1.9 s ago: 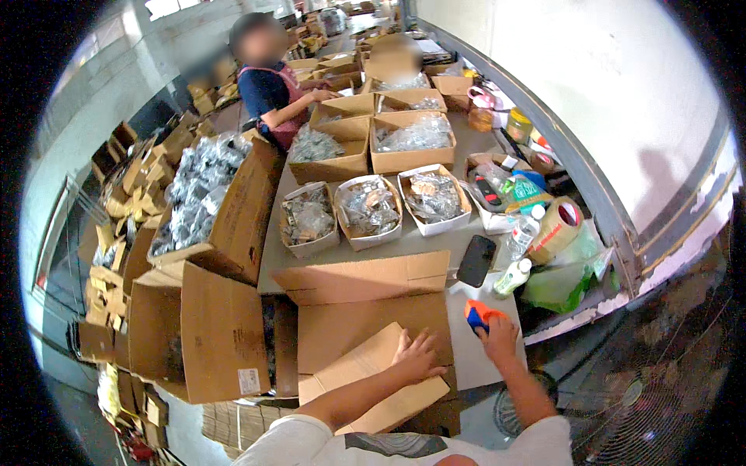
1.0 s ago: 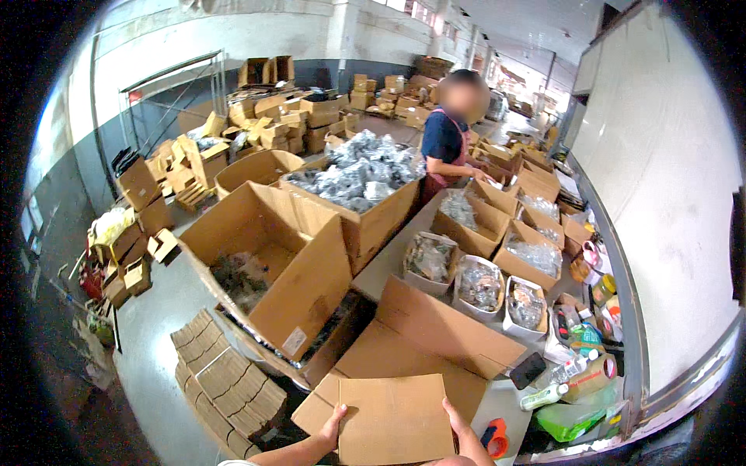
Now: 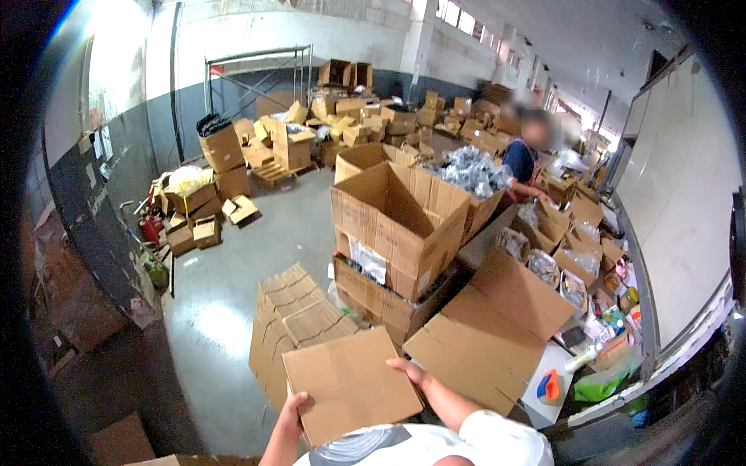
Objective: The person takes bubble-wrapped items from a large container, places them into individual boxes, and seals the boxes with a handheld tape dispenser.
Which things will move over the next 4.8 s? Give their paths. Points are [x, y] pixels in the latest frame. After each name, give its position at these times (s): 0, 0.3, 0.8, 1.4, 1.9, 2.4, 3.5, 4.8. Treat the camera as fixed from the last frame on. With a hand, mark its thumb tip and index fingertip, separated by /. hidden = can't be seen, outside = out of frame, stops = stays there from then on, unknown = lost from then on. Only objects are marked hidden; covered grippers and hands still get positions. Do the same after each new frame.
taped flat cardboard box: [352, 384] [347, 379] [353, 377] [360, 372] [363, 373] [340, 388] [196, 397] hidden
left hand: [309, 397]/[307, 383] [305, 401]/[301, 385] [305, 396]/[304, 384] [313, 385]/[315, 377] [317, 387]/[312, 374] [296, 408]/[288, 391] outside [310, 346]/[313, 350]
right hand: [391, 361]/[378, 368] [382, 353]/[368, 360] [389, 352]/[374, 356] [396, 350]/[381, 355] [398, 353]/[385, 347] [375, 369]/[365, 375] [241, 373]/[228, 382] [321, 436]/[284, 416]

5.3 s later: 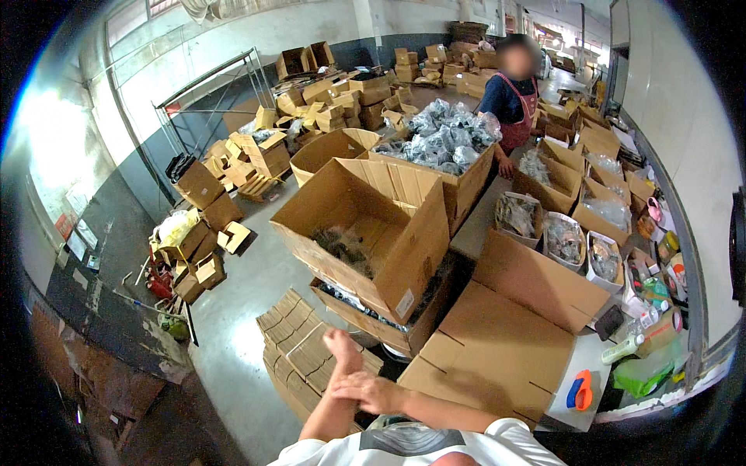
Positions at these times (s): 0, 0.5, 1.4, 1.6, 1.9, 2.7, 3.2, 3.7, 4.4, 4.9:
bubble-wrapped dark parts: hidden [349, 276] [353, 268] [378, 209] [468, 250] [514, 318] stops
bubble-wrapped dark parts: hidden hidden hidden hidden hidden hidden [331, 241] [331, 241] [348, 263] [348, 166]
left hand: [340, 329]/[337, 327] [352, 262]/[352, 260] [372, 270]/[363, 262] [389, 200]/[382, 199] [473, 243]/[470, 234] [519, 319]/[523, 318] [363, 286]/[360, 281] [382, 328]/[388, 327] [348, 270]/[354, 265] [335, 172]/[345, 171]
right hand: [360, 406]/[335, 395] [450, 374]/[467, 353] [447, 366]/[461, 353] [452, 352]/[463, 346] [489, 285]/[471, 267] [507, 338]/[533, 329] [493, 383]/[517, 375] [469, 393]/[495, 383] [465, 388]/[489, 383] [469, 381]/[482, 372]

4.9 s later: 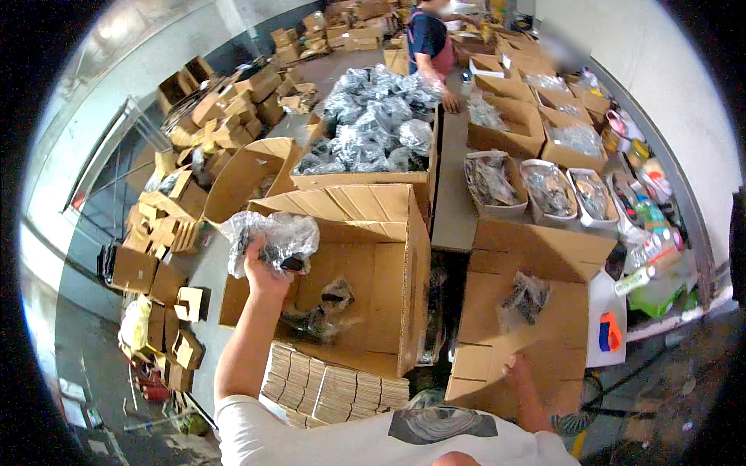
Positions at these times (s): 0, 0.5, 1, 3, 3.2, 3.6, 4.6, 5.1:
fold-up cardboard box with slotted flaps: [525, 320] [525, 320] [525, 320] [525, 320] [525, 320] [525, 320] [521, 321] [535, 297]
bubble-wrapped dark parts: [525, 298] [525, 298] [521, 287] [510, 283] [527, 288] [501, 288] [525, 291] [525, 291]
bubble-wrapped dark parts: [274, 242] [540, 349] [499, 341] [520, 313] [524, 321] [507, 329] [594, 303] [594, 303]
white cardboard tray: [593, 198] [593, 198] [593, 198] [620, 228] [606, 305] [535, 303] [619, 217] [588, 192]
bunch of bagged hardware parts: [593, 195] [593, 195] [593, 195] [640, 222] [627, 294] [619, 295] [593, 298] [593, 298]
left hand: [257, 239]/[267, 226] [502, 358]/[498, 345] [486, 351]/[480, 346] [507, 326]/[517, 305] [513, 308]/[508, 277] [501, 302]/[489, 284] [509, 388]/[515, 379] [521, 314]/[515, 294]
right hand: [500, 366]/[507, 350] [529, 341]/[515, 327] [520, 306]/[529, 293] [644, 263]/[638, 258] [618, 338]/[619, 335] [526, 344]/[546, 333] [620, 256]/[630, 255] [555, 268]/[564, 236]

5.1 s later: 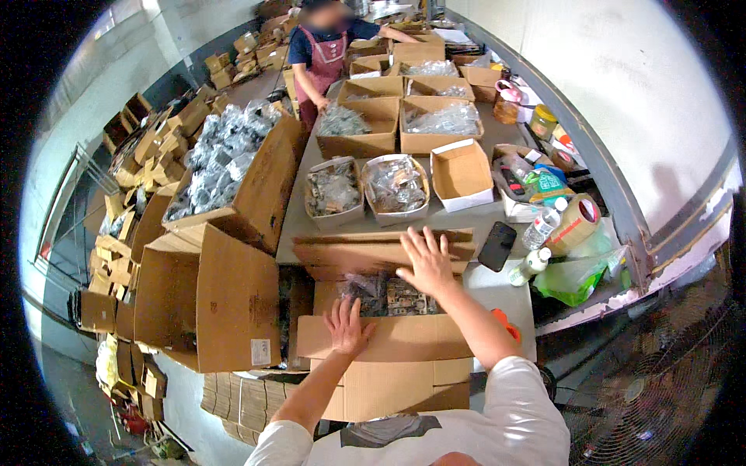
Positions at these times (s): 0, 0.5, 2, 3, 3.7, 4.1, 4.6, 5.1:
orange and blue tape dispenser: [505, 325] [508, 330] [396, 347] [389, 332] [392, 345] [392, 346] [402, 388] [401, 301]
fold-up cardboard box with slotted flaps: [385, 305] [394, 312] [397, 317] [384, 327] [390, 316] [393, 315] [401, 308] [389, 310]
left hand: [372, 323]/[359, 303] [378, 323]/[375, 309] [386, 271]/[384, 271] [355, 350]/[359, 336] [389, 358]/[382, 316] [389, 356]/[382, 313] [398, 357]/[402, 319] [380, 361]/[360, 343]
right hand: [401, 273]/[406, 237] [497, 342]/[499, 335] [387, 369]/[406, 354] [382, 350]/[405, 329] [386, 362]/[404, 343] [387, 367]/[405, 343] [405, 373]/[412, 368] [401, 318]/[394, 299]

